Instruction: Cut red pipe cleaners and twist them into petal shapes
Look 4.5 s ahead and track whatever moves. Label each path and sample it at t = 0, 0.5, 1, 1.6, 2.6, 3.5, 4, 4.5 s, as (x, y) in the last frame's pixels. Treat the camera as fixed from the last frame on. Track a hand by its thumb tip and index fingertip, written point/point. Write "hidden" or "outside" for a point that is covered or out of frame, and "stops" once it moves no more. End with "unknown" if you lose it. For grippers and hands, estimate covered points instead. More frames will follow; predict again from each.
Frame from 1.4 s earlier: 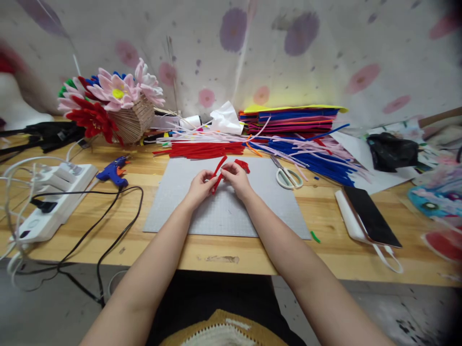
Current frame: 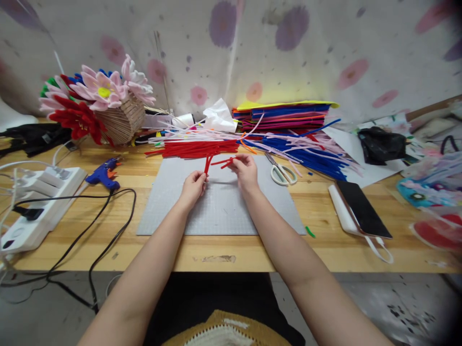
red pipe cleaner petal: (209, 166) (215, 168) (214, 175) (214, 181) (216, 180) (210, 177) (206, 179) (204, 175)
left hand: (207, 173)/(208, 176) (209, 179)/(208, 182) (213, 180)/(213, 180) (211, 178)/(211, 180) (217, 178)/(212, 183) (211, 176)/(208, 178) (209, 170)/(213, 171) (208, 167)/(208, 168)
right hand: (233, 160)/(237, 157) (233, 161)/(237, 159) (215, 174)/(215, 170) (217, 167)/(216, 172) (216, 166)/(217, 170) (219, 175)/(214, 174) (215, 178)/(209, 177) (210, 175)/(208, 170)

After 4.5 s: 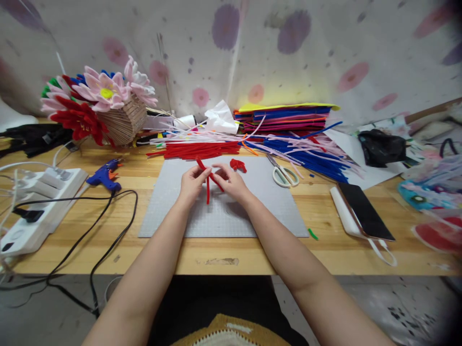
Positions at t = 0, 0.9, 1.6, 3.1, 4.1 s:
red pipe cleaner petal: (206, 177) (200, 174) (196, 172) (198, 173) (197, 178)
left hand: (211, 169)/(211, 169) (195, 161)/(203, 167) (192, 160)/(199, 168) (197, 163)/(199, 166) (191, 160)/(198, 169)
right hand: (213, 177)/(211, 171) (203, 187)/(206, 191) (203, 185)/(207, 196) (211, 179)/(209, 178) (201, 184)/(203, 193)

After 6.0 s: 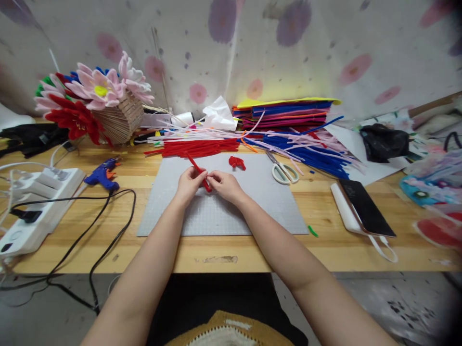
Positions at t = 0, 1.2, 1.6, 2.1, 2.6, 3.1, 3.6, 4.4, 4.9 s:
red pipe cleaner petal: (204, 180) (205, 181) (206, 179) (213, 180) (210, 181) (207, 182) (211, 179) stops
left hand: (208, 171)/(204, 170) (205, 168)/(207, 171) (204, 166)/(208, 169) (219, 176)/(218, 181) (212, 175)/(216, 178) stops
right hand: (208, 178)/(206, 181) (204, 180)/(202, 183) (204, 179)/(207, 185) (221, 166)/(226, 168) (221, 168)/(224, 168) (213, 179)/(211, 178) (214, 172)/(214, 172) (221, 170)/(217, 164) (215, 173)/(214, 174)

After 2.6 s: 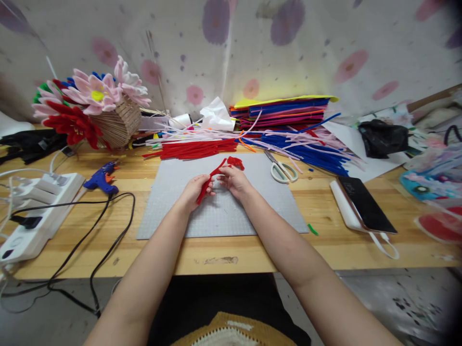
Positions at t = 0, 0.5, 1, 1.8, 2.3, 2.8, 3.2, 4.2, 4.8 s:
red pipe cleaner petal: (208, 183) (205, 184) (209, 180) (208, 180) (208, 180) (215, 173) (214, 174) (207, 182) (215, 177)
left hand: (211, 177)/(214, 180) (208, 182)/(211, 182) (212, 178)/(213, 181) (209, 178)/(214, 179) (209, 179)/(211, 178) (214, 180)/(214, 184) (215, 177)/(216, 175) (206, 171)/(207, 169) (216, 180)/(218, 185)
right hand: (219, 169)/(222, 168) (211, 180)/(209, 179) (212, 173)/(212, 173) (219, 171)/(215, 165) (213, 174)/(213, 175) (214, 175)/(217, 178) (215, 172)/(217, 176) (207, 174)/(206, 174) (212, 169)/(214, 170)

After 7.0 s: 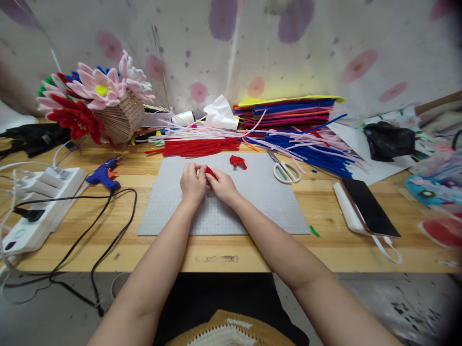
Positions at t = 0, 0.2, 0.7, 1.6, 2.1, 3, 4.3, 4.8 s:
red pipe cleaner petal: (209, 173) (212, 172) (211, 176) (209, 177) (207, 174) (209, 179) (213, 183) (216, 176)
left hand: (205, 166)/(203, 171) (208, 167)/(208, 174) (206, 166)/(205, 172) (207, 167)/(204, 174) (206, 166)/(206, 173) (203, 166)/(204, 168) (218, 173)/(219, 177) (221, 177)/(222, 181)
right hand: (207, 174)/(206, 180) (209, 173)/(208, 180) (206, 179)/(206, 185) (211, 170)/(208, 180) (207, 177)/(204, 182) (208, 179)/(210, 187) (213, 171)/(211, 175) (217, 165)/(216, 170)

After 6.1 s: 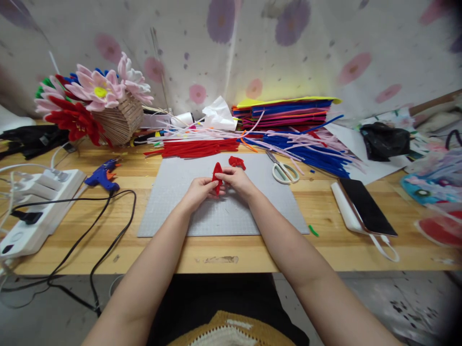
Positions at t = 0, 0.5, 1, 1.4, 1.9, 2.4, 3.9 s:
left hand: (223, 181)/(224, 184) (223, 184)/(224, 188) (226, 186)/(222, 184) (225, 186)/(212, 171) (220, 173)/(219, 179) stops
right hand: (215, 175)/(215, 177) (215, 177)/(211, 179) (217, 173)/(218, 176) (219, 169)/(223, 172) (219, 171)/(221, 173) (216, 172)/(217, 174) (218, 174)/(214, 174)

